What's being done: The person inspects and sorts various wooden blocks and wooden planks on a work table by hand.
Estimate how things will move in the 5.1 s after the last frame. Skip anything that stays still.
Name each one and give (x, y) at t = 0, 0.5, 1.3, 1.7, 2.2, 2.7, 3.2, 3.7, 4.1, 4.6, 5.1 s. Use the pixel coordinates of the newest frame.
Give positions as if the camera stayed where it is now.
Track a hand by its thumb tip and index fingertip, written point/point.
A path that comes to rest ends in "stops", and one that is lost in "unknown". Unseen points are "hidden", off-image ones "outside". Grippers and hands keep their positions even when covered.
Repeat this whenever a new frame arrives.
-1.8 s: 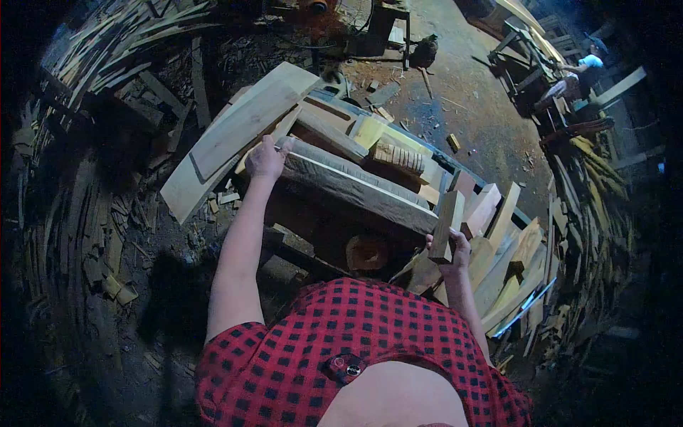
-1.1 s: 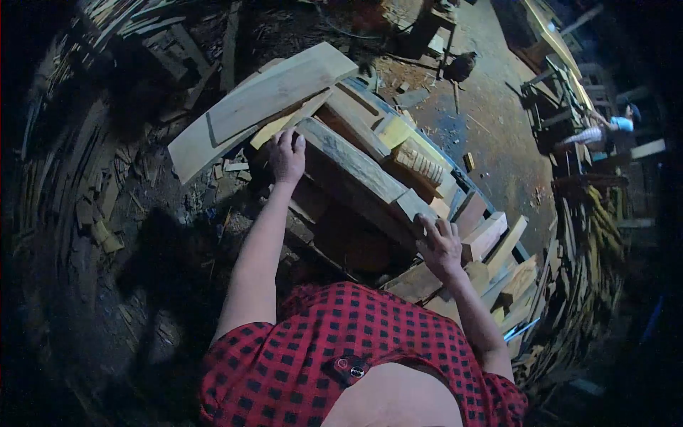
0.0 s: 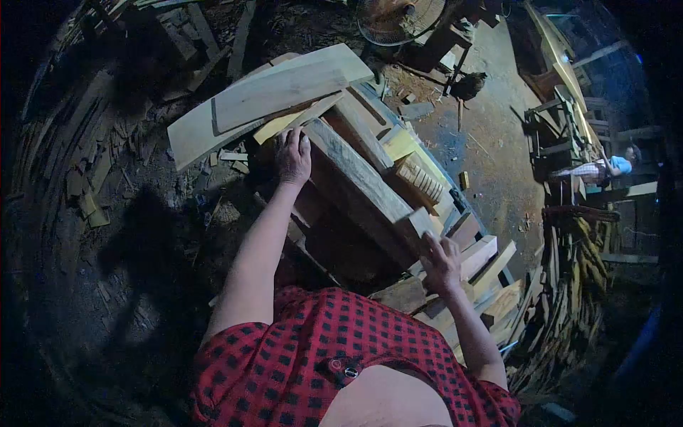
short rectangular wooden block: (420, 232) (317, 132) (405, 205) (336, 136) (419, 226) (328, 138) (419, 236) (325, 134) (453, 252) (443, 309) (455, 332)
thick grey-stained wooden plank: (357, 178) (353, 187) (358, 178) (368, 192) (355, 174) (362, 191) (358, 178) (359, 188) (368, 189) (378, 196) (432, 217)
left hand: (307, 137)/(300, 127) (305, 140)/(298, 131) (307, 139)/(298, 128) (311, 140)/(302, 130) (306, 139)/(299, 127) (304, 141)/(298, 131) (307, 140)/(298, 128) (305, 142)/(296, 132) (307, 141)/(301, 134) (356, 198)/(382, 173) (421, 229)/(416, 205)
right hand: (424, 257)/(428, 234) (326, 160)/(320, 131) (406, 232)/(407, 205) (346, 165)/(339, 135) (418, 246)/(422, 223) (341, 164)/(334, 135) (418, 261)/(422, 239) (335, 161)/(331, 131) (442, 270)/(458, 252) (429, 324)/(448, 312) (444, 339)/(462, 329)

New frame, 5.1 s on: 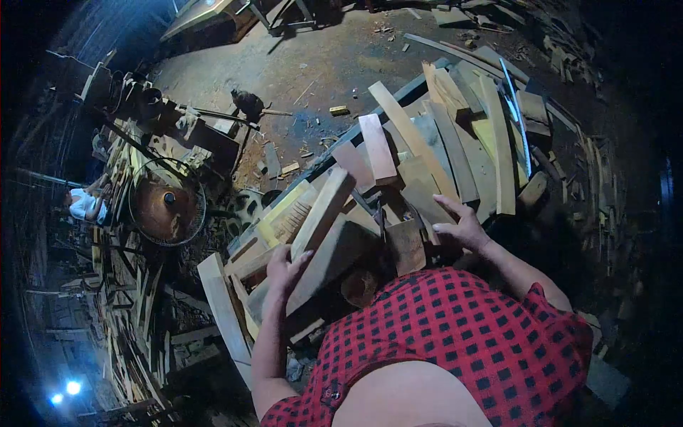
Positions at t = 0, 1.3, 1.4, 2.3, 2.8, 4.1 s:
short rectangular wooden block: (432, 211) (434, 180) (424, 178) (341, 271) (327, 283) (315, 301)
thick grey-stained wooden plank: (318, 219) (363, 177) stops
thin brown plank with dark edge: (452, 152) (452, 152) (452, 152) (453, 148) (462, 146) (275, 307)
left hand: (309, 254)/(293, 253) (378, 184)/(343, 170) (393, 179)/(362, 164) (308, 253)/(331, 253) (297, 274)/(318, 269) (284, 304)/(302, 282)
right hand: (435, 230)/(434, 197) (441, 197)/(444, 170) (429, 195)/(431, 164) (457, 174)/(465, 158) (473, 163)/(473, 156) (330, 299)/(296, 295)

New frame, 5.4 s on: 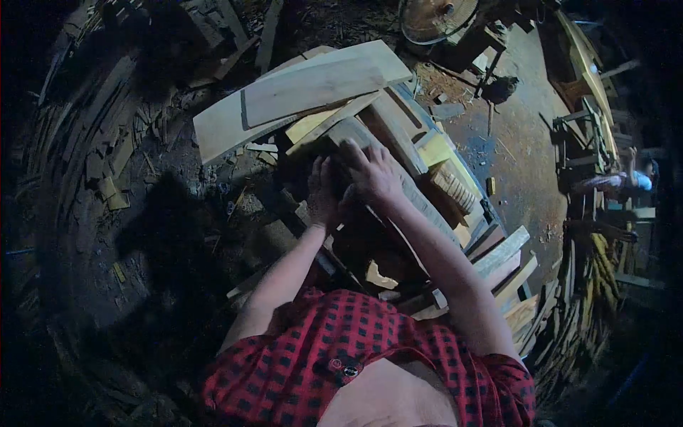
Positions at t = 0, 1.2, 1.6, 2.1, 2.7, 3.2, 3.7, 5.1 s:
short rectangular wooden block: (350, 144) (355, 157) (423, 245) (344, 145) (458, 265) (449, 272) (411, 228) (403, 228)
thin brown plank with dark edge: (368, 184) (370, 190) (377, 187) (366, 188) (386, 200) stops
left hand: (352, 188)/(327, 159) (357, 186)/(327, 156) (358, 183)/(331, 154) (358, 188)/(327, 156) (359, 190)/(336, 159) (445, 273)/(441, 270) (419, 198)/(422, 205) (406, 198)/(411, 196)
right hand: (354, 171)/(353, 141) (366, 184)/(360, 155) (422, 271)/(427, 246) (352, 173)/(348, 141) (448, 281)/(470, 264) (448, 300)/(462, 271) unknown

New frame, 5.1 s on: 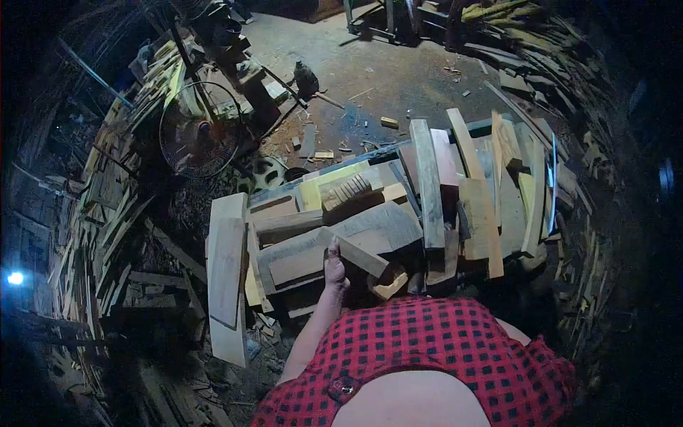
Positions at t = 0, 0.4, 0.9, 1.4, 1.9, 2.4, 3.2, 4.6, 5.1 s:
short rectangular wooden block: (354, 253) (354, 253) (354, 253) (367, 257) (416, 239) (432, 233) (351, 237) (328, 246) (280, 259)
thin brown plank with dark edge: (326, 257) (326, 257) (326, 257) (326, 257) (328, 256) (328, 258) (315, 245) (298, 254) (311, 255)
left hand: (327, 244)/(333, 235) (328, 242)/(337, 233) (332, 245)/(337, 236) (366, 241)/(376, 240) (344, 272)/(328, 241) (332, 265)/(336, 252) (288, 262)/(268, 256) (281, 269)/(264, 269) (284, 270)/(265, 270)
right hand: (436, 286)/(429, 282) (432, 286)/(426, 281) (433, 289)/(430, 283) (389, 274)/(376, 242) (415, 248)/(418, 223) (432, 240)/(435, 219) (367, 245)/(355, 225) (352, 252)/(330, 239) (302, 265)/(283, 253)

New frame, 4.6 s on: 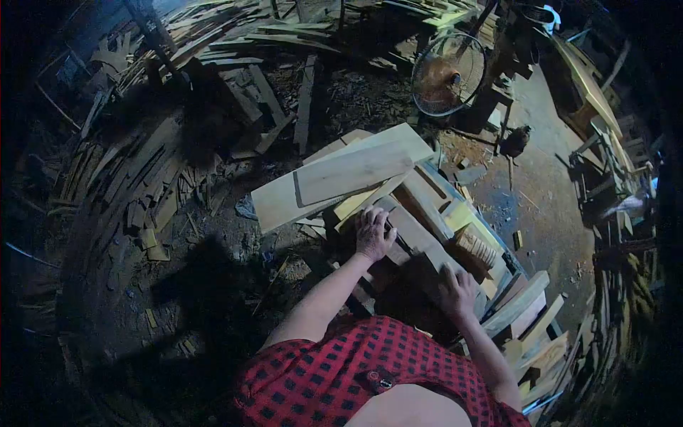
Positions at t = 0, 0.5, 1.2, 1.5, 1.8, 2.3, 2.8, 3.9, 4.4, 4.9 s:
short rectangular wooden block: (440, 265) (409, 227) (449, 287) (408, 223) (426, 237) (487, 325) (490, 345) (510, 387) (506, 358) (464, 303)
thin brown plank with dark edge: (416, 239) (421, 252) (422, 248) (426, 256) (433, 260) (427, 258) (430, 262) (512, 329) stops
left hand: (393, 229)/(385, 212) (393, 231)/(383, 213) (392, 230)/(384, 215) (393, 229)/(384, 213) (395, 231)/(388, 216) (399, 231)/(393, 203) (416, 250)/(426, 235) (512, 338)/(520, 321) (518, 348)/(511, 355) (462, 305)/(469, 299)
right hand: (443, 288)/(448, 265) (414, 251)/(417, 228) (450, 309)/(456, 288) (413, 246)/(416, 225) (429, 258)/(434, 237) (477, 339)/(492, 328) (475, 365)/(488, 354) (498, 398)/(505, 387) (507, 382)/(520, 371) (497, 402)/(511, 415)

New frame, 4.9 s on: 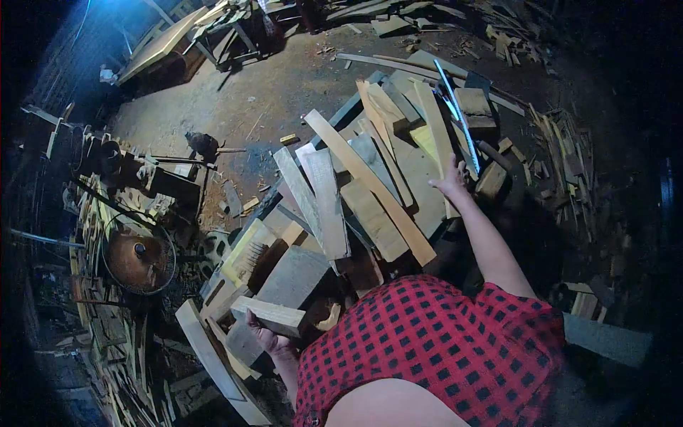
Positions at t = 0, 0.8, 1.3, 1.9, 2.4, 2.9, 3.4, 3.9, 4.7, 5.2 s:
short rectangular wooden block: (269, 316) (268, 336) (272, 376) (277, 378) (269, 357) (267, 328) (283, 304) (263, 300) (271, 311) (223, 355)
long tan wooden plank: (439, 139) (391, 129) (225, 283) (252, 334) (256, 333) (253, 339) (259, 324) (259, 325) (256, 329) (253, 340)
left hand: (270, 318)/(266, 309) (245, 337)/(252, 325) (251, 381)/(256, 373) (256, 385)/(263, 376) (253, 358)/(255, 351) (257, 334)/(257, 323) (276, 331)/(244, 325) (271, 326)/(241, 325) (229, 358)/(231, 360) (229, 368)/(234, 361)
right hand: (432, 184)/(453, 152) (414, 181)/(398, 174) (288, 296)/(261, 268) (295, 307)/(263, 308) (291, 319)/(260, 311) (297, 331)/(263, 316) (279, 301)/(282, 298) (282, 303)/(257, 290) (292, 306)/(265, 305) (238, 352)/(220, 351)

